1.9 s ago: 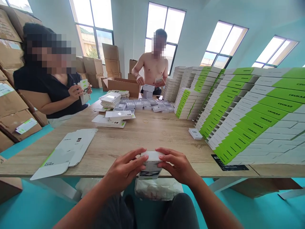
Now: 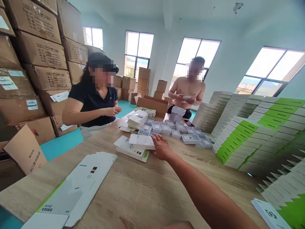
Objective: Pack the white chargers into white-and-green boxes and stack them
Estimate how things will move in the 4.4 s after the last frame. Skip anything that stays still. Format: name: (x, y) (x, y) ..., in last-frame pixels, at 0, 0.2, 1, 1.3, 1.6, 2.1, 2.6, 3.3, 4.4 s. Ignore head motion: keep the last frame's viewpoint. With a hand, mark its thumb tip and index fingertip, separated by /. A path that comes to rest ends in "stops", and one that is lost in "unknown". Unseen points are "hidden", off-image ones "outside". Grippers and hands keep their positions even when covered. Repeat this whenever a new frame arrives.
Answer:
white-and-green box: (142, 142) (146, 141) (208, 192) (206, 189) (206, 191) (212, 203) (202, 185) (205, 190) (152, 145)
small white paper card: (269, 215) (269, 215) (265, 208) (265, 211) (284, 204) (226, 209) (217, 200) hidden hidden
right hand: (153, 154)/(150, 138) (158, 149)/(154, 140) (265, 213)/(264, 205) (275, 217)/(275, 212) outside/(297, 222) outside/(237, 227) (236, 213)/(237, 216) (205, 208)/(201, 212) unknown

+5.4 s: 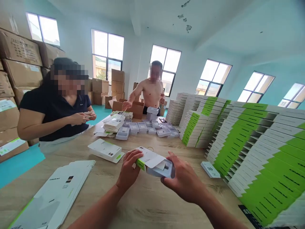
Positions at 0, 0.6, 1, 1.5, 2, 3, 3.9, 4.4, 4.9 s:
white-and-green box: (149, 160) outside outside outside outside outside (172, 226) (163, 173) (153, 156)
left hand: (140, 161)/(144, 155) (161, 222)/(158, 189) outside/(160, 214) outside (166, 228)/(173, 221) outside/(169, 218) outside/(160, 209) (150, 167)/(146, 158) (152, 159)/(152, 157)
right hand: (165, 179)/(164, 153) (181, 216)/(186, 184) outside/(177, 216) outside outside outside (195, 203)/(195, 204) (180, 184)/(178, 165) (160, 173)/(162, 168)

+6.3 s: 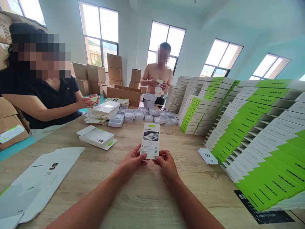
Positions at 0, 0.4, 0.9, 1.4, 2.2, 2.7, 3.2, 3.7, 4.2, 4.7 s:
white-and-green box: (151, 141) (151, 140) (154, 144) (148, 151) (202, 94) hidden hidden hidden hidden hidden
white-and-green box: (98, 137) (98, 137) (98, 137) (98, 137) (98, 137) (98, 137) (116, 132) (146, 145) (137, 144) (137, 139)
plastic tray with white charger: (161, 120) (161, 120) (161, 120) (161, 120) (161, 120) (161, 120) (161, 120) (161, 120) (160, 120) (162, 145)
left hand: (149, 154)/(147, 143) (149, 153)/(145, 142) (144, 152)/(144, 145) (146, 150)/(147, 149) unknown
right hand: (156, 156)/(159, 155) (155, 156)/(158, 154) (162, 157)/(166, 144) (153, 159)/(157, 144) (197, 96)/(202, 94) (123, 153)/(123, 139) (122, 143)/(125, 135) (155, 149)/(149, 152) (159, 122)/(161, 120) (165, 152)/(162, 150)

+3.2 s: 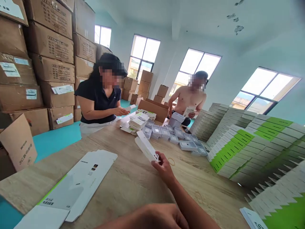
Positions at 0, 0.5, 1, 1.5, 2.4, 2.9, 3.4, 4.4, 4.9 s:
white-and-green box: (147, 148) (179, 177) (166, 169) (168, 165) (178, 172) (198, 209) (192, 209) (192, 198) (194, 203)
small white paper card: (254, 220) (254, 220) (254, 220) (254, 220) (256, 221) outside hidden hidden hidden
plastic tray with white charger: (188, 146) (188, 146) (188, 145) (193, 181) outside outside outside outside outside
right hand: (153, 163)/(154, 154) (188, 185)/(178, 185) (187, 148)/(188, 146) (197, 192)/(192, 188) (264, 226)/(262, 220) outside outside outside outside

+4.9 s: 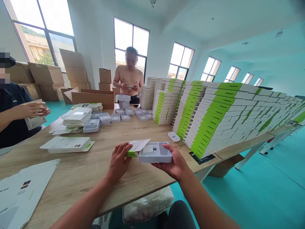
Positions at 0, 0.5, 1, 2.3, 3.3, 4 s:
white-and-green box: (137, 148) (138, 148) (140, 152) (136, 138) (133, 142) (135, 154)
left hand: (130, 153)/(133, 145) (130, 154)/(134, 146) (133, 156)/(139, 149) (133, 151)/(131, 146) (134, 151)/(132, 147) (135, 155)/(135, 148)
right hand: (163, 145)/(158, 144) (166, 143)/(161, 142) (165, 148)/(162, 145) (144, 134)/(144, 129) (139, 136)/(136, 136) (140, 145)/(135, 143)

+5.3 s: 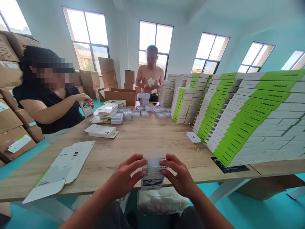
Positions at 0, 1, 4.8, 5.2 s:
white-and-green box: (102, 131) (102, 131) (116, 141) (138, 150)
left hand: (143, 171)/(148, 165) (148, 165)/(151, 161) (128, 147)/(126, 146) (129, 158)/(141, 144)
right hand: (164, 171)/(159, 165) (161, 164)/(160, 166) (161, 140)/(161, 143) (190, 138)/(192, 137)

